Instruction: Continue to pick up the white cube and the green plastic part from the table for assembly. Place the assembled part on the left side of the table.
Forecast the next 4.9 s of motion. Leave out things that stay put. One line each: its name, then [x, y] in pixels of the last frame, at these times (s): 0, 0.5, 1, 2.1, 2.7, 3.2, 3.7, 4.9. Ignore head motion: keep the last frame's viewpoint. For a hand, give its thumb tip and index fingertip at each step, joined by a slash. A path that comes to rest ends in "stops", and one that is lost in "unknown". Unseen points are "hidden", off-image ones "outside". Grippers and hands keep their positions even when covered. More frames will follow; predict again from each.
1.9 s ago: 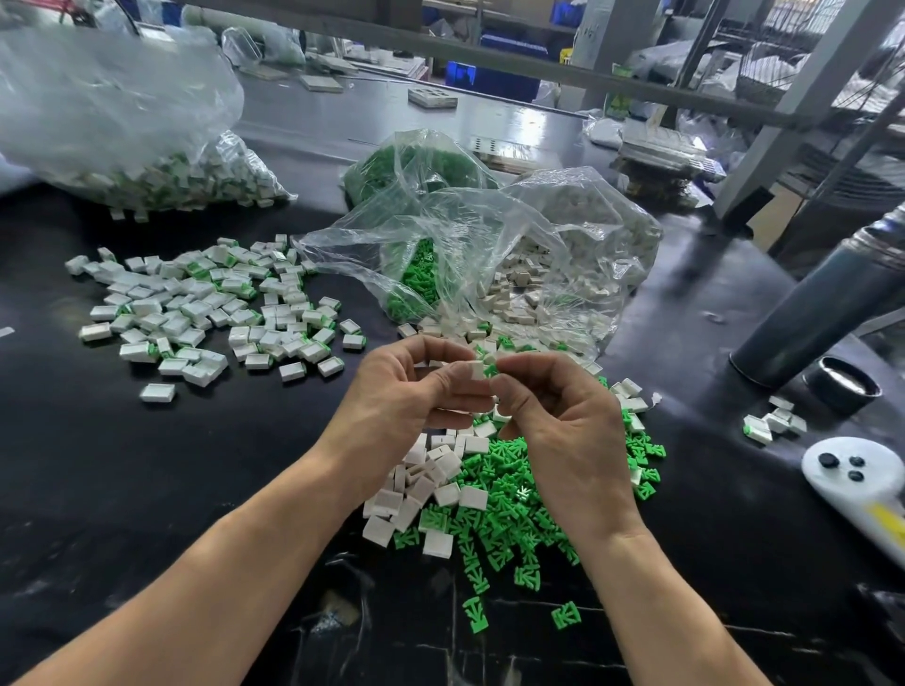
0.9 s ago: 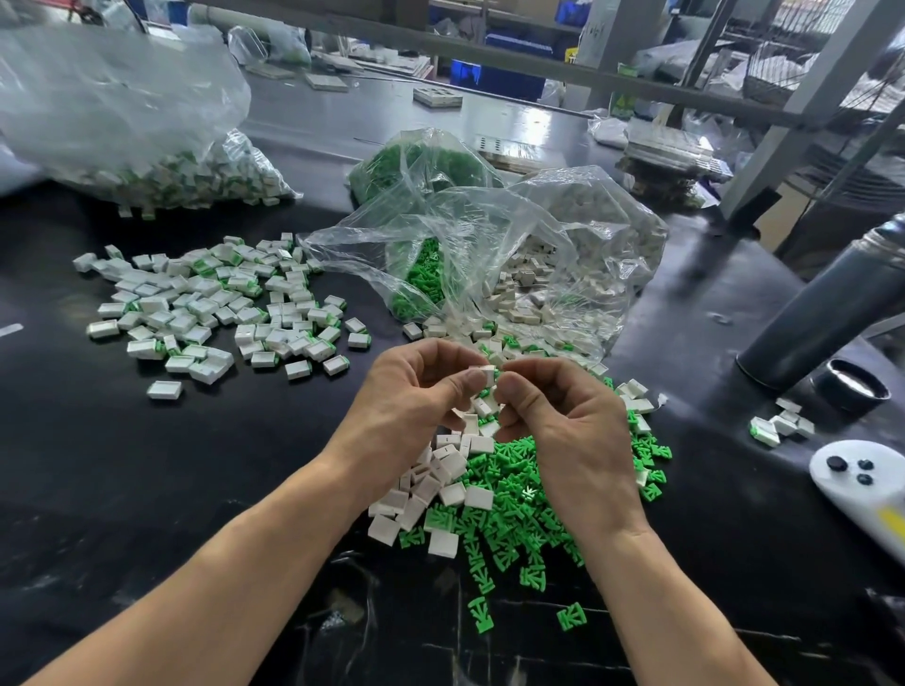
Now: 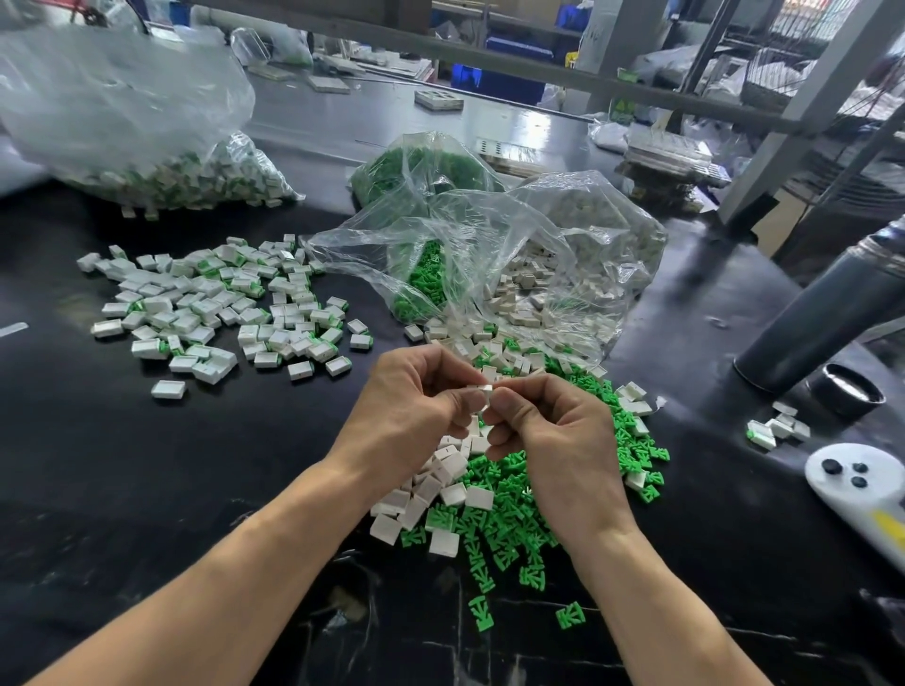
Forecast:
white plastic cube: [482, 392] [484, 382] [502, 395] hidden [487, 378] hidden hidden hidden
green plastic clip: [491, 393] [493, 383] [514, 394] hidden [495, 368] hidden hidden hidden
left hand: [478, 395]/[480, 390] [481, 383]/[481, 376] [507, 398]/[503, 392] [511, 398]/[512, 394] [496, 392]/[489, 369] [358, 344]/[351, 338] [472, 435]/[453, 426] [454, 383]/[460, 379]
right hand: [496, 396]/[492, 399] [500, 387]/[488, 379] [535, 347]/[482, 422] [524, 357]/[461, 404] [502, 368]/[489, 386] [545, 379]/[542, 396] [487, 455]/[497, 431] [499, 419]/[500, 414]

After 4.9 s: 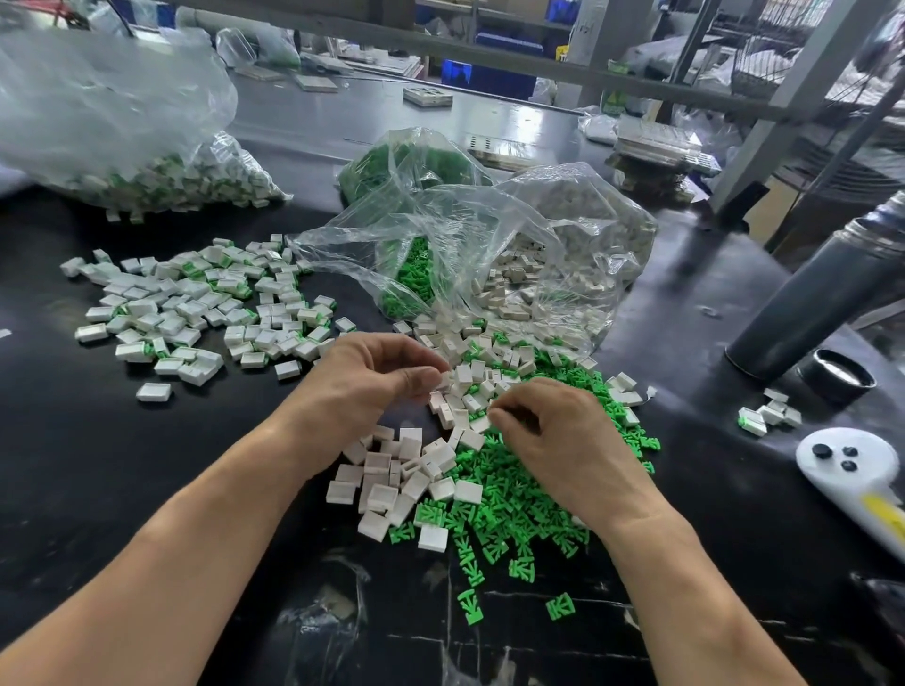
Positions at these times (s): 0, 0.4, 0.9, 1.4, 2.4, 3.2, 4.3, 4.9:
white plastic cube: hidden [466, 373] [466, 376] [464, 374] [464, 372] [491, 391] [466, 363] [472, 366]
green plastic clip: hidden [492, 366] [481, 374] [475, 375] [475, 372] hidden [474, 361] [479, 363]
left hand: [440, 377]/[446, 374] [467, 389]/[470, 365] [472, 389]/[470, 363] [471, 389]/[468, 370] [472, 385]/[469, 371] [497, 396]/[495, 395] [466, 368]/[465, 361] [478, 379]/[478, 365]
right hand: [487, 413]/[488, 408] [503, 367]/[501, 361] [491, 376]/[490, 373] [483, 381]/[482, 377] [500, 360]/[480, 379] [512, 352]/[449, 403] [478, 376]/[471, 378] [480, 374]/[481, 374]

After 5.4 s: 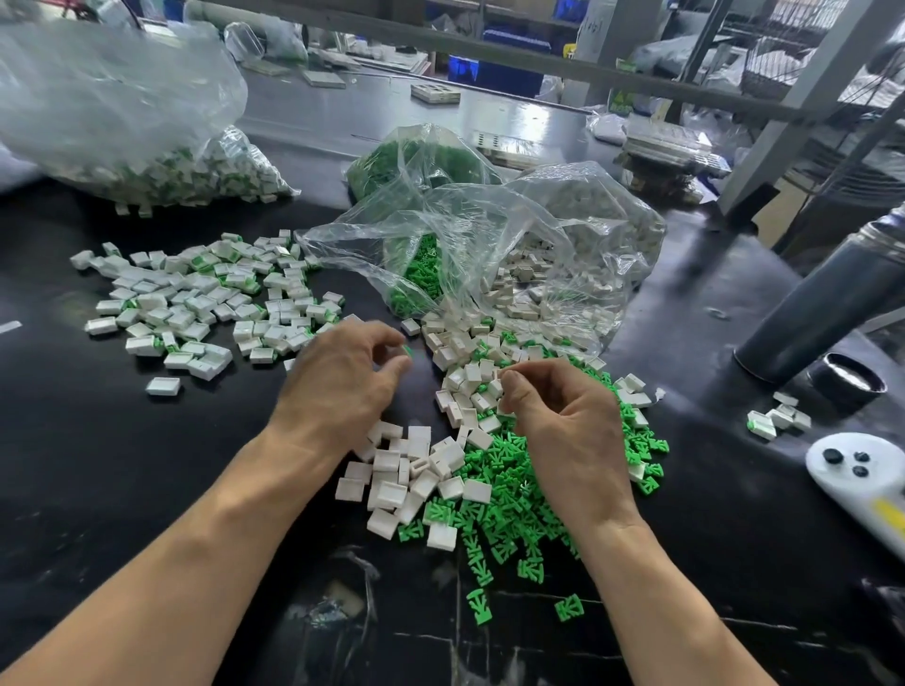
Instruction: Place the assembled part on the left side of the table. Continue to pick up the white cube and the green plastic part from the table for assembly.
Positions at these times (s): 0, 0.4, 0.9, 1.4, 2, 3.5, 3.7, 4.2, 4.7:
green plastic clip: hidden hidden hidden hidden [506, 372] [495, 381] [490, 388] hidden hidden
left hand: [410, 357]/[407, 348] [316, 331]/[302, 316] [451, 413]/[467, 406] [465, 411]/[457, 404] [487, 386]/[480, 373] [481, 384]/[486, 374] [467, 392]/[485, 382] stops
right hand: [506, 373]/[503, 382] [547, 346]/[530, 415] [506, 416]/[512, 416] [489, 443]/[505, 438] [509, 383]/[504, 360] [500, 384]/[493, 391] [496, 391]/[493, 399] [489, 397]/[489, 402] [489, 394]/[485, 402]

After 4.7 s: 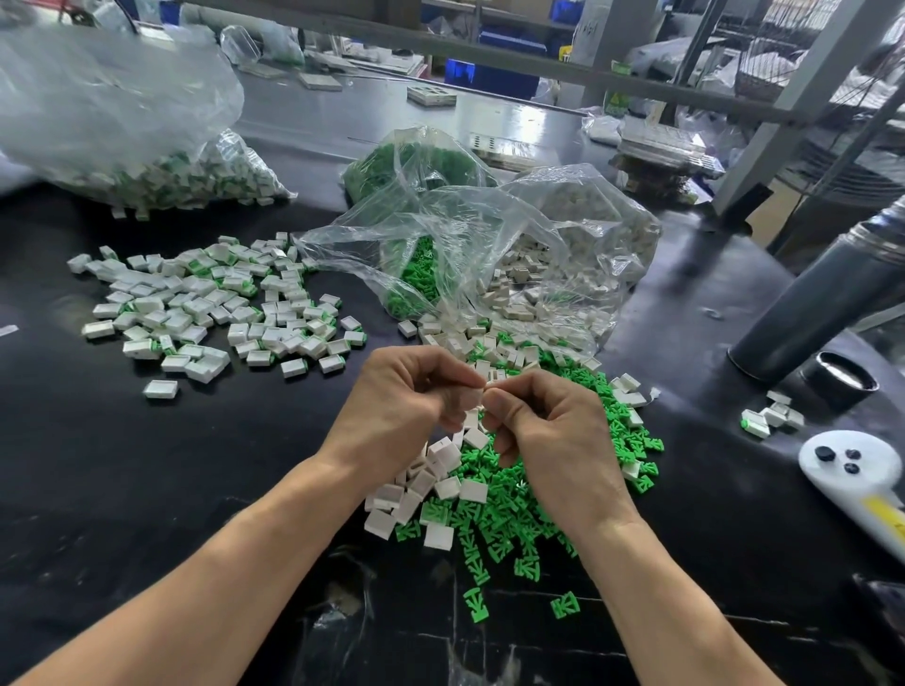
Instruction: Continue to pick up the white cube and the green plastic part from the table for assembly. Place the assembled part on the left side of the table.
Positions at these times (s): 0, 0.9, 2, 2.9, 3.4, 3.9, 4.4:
white plastic cube: [481, 392] [501, 391] [501, 387] [478, 372] [478, 377] hidden hidden
green plastic clip: hidden [510, 392] hidden [488, 370] [488, 370] hidden hidden
left hand: [468, 397]/[478, 387] [498, 390]/[499, 382] [510, 394]/[504, 388] [488, 379]/[481, 370] [490, 391]/[484, 373] [403, 358]/[397, 342] [318, 330]/[309, 309]
right hand: [485, 395]/[481, 402] [519, 341]/[471, 412] [523, 352]/[464, 394] [510, 340]/[481, 390] [491, 371]/[487, 376] [517, 363]/[510, 367] [525, 371]/[524, 382]

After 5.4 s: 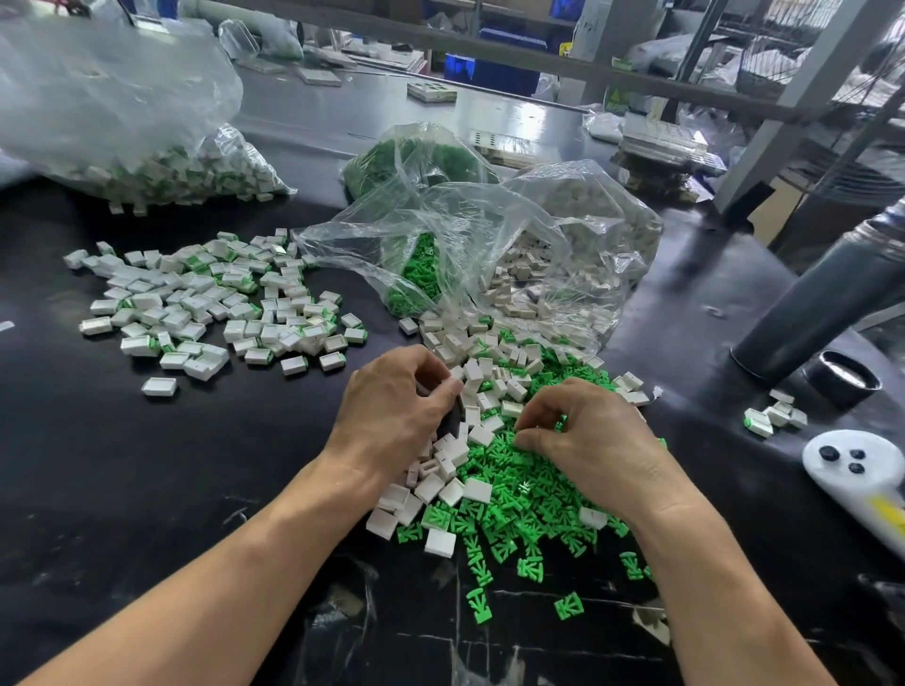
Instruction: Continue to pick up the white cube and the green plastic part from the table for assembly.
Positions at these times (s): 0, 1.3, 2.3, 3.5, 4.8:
white plastic cube: hidden [486, 373] [488, 372] [481, 371] [503, 388]
green plastic clip: hidden [502, 368] [497, 370] [489, 368] [513, 388]
left hand: [464, 379]/[449, 383] [490, 390]/[486, 367] [489, 380]/[488, 365] [473, 376]/[479, 364] [500, 387]/[503, 381]
right hand: [508, 435]/[520, 434] [503, 378]/[509, 363] [502, 377]/[498, 377] [498, 375]/[490, 372] [524, 335]/[474, 415]

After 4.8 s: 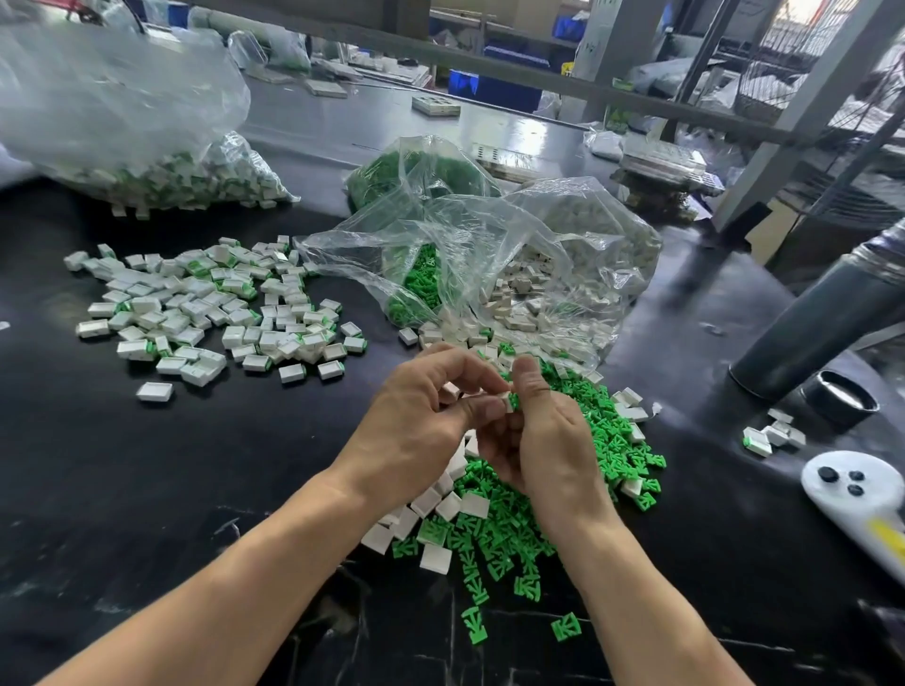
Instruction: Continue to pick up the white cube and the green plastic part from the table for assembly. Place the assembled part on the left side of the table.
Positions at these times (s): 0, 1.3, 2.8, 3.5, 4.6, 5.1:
left hand: [500, 400]/[503, 394] [501, 399]/[504, 393] [415, 378]/[406, 371] [460, 409]/[447, 411] [470, 386]/[459, 374] [479, 384]/[486, 364]
right hand: [525, 349]/[474, 428] [526, 345]/[468, 423] [507, 384]/[506, 404] [482, 419]/[487, 406] [505, 392]/[510, 400] [511, 387]/[497, 362]

